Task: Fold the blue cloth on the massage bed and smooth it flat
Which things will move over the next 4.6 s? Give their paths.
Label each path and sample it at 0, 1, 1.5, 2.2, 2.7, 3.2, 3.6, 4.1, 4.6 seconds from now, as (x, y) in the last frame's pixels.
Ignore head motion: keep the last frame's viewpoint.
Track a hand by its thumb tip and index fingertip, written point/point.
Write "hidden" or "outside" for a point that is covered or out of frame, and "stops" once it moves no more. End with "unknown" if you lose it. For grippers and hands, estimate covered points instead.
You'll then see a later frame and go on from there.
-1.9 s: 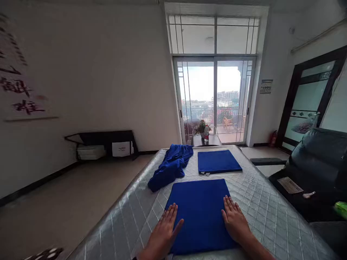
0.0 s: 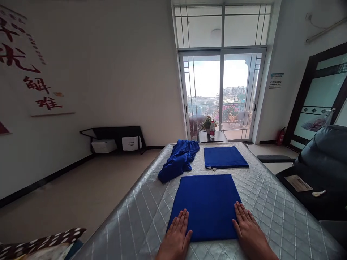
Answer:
left hand: (189, 232)/(189, 213) (194, 230)/(191, 212) (226, 198)/(223, 188) (190, 193)/(182, 185) (190, 193)/(182, 185) (187, 189)/(183, 183) (221, 183)/(217, 176) (197, 179)/(190, 175) (191, 180)/(183, 176)
right hand: (232, 221)/(234, 206) (226, 197)/(228, 187) (227, 198)/(228, 188) (226, 198)/(227, 188) (223, 183)/(225, 176) stops

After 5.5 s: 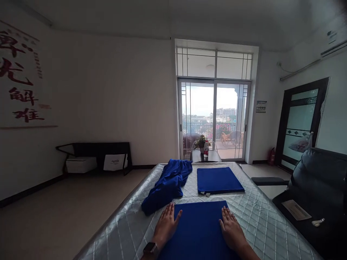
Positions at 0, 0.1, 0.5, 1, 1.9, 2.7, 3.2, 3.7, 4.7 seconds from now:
right hand: (220, 221)/(222, 210) (220, 220)/(222, 209) (223, 224)/(222, 210) (221, 221)/(223, 210) (220, 211)/(221, 201) (221, 212)/(221, 202) (220, 211)/(221, 202) (221, 221)/(223, 210) (222, 225)/(224, 212)

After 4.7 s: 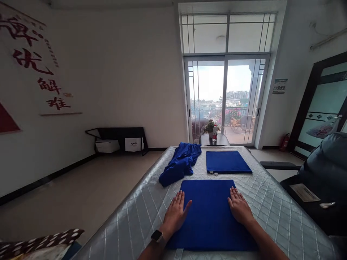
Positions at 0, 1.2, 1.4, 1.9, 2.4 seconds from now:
left hand: (189, 204)/(184, 192) (229, 212)/(224, 199) (207, 213)/(202, 199) (190, 215)/(186, 201) (200, 217)/(194, 201)
right hand: (229, 200)/(230, 190) (232, 212)/(233, 200) (233, 212)/(233, 199) (232, 213)/(233, 201) (233, 226)/(235, 211)

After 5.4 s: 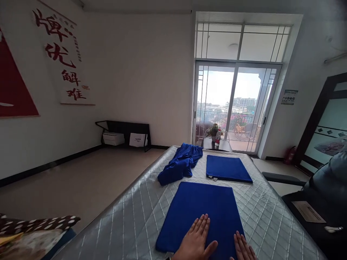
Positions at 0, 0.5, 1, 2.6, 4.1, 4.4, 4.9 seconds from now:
left hand: (212, 243)/(210, 219) (178, 236)/(175, 215) unknown

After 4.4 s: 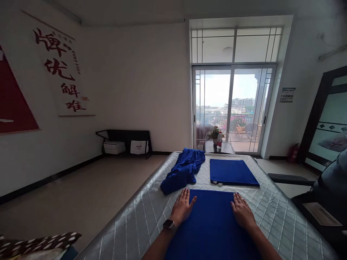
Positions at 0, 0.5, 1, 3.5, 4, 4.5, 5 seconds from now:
blue square cloth: (214, 223) (214, 223) (214, 223) (214, 231) (225, 219) (236, 208) (234, 147)
right hand: (232, 204)/(234, 195) (230, 201)/(232, 193) (231, 201)/(232, 193) outside unknown

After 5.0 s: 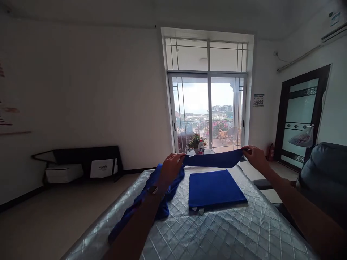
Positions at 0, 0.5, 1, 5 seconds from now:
blue square cloth: (213, 159) (214, 184) (214, 187) (203, 208)
long blue cloth: (138, 213) (138, 213) (138, 213) outside
left hand: (184, 158)/(186, 156) (191, 201)/(196, 200) (192, 207)/(195, 208) (108, 259)/(118, 248)
right hand: (242, 153)/(242, 151) (242, 194)/(238, 192) (243, 197)/(241, 196) unknown

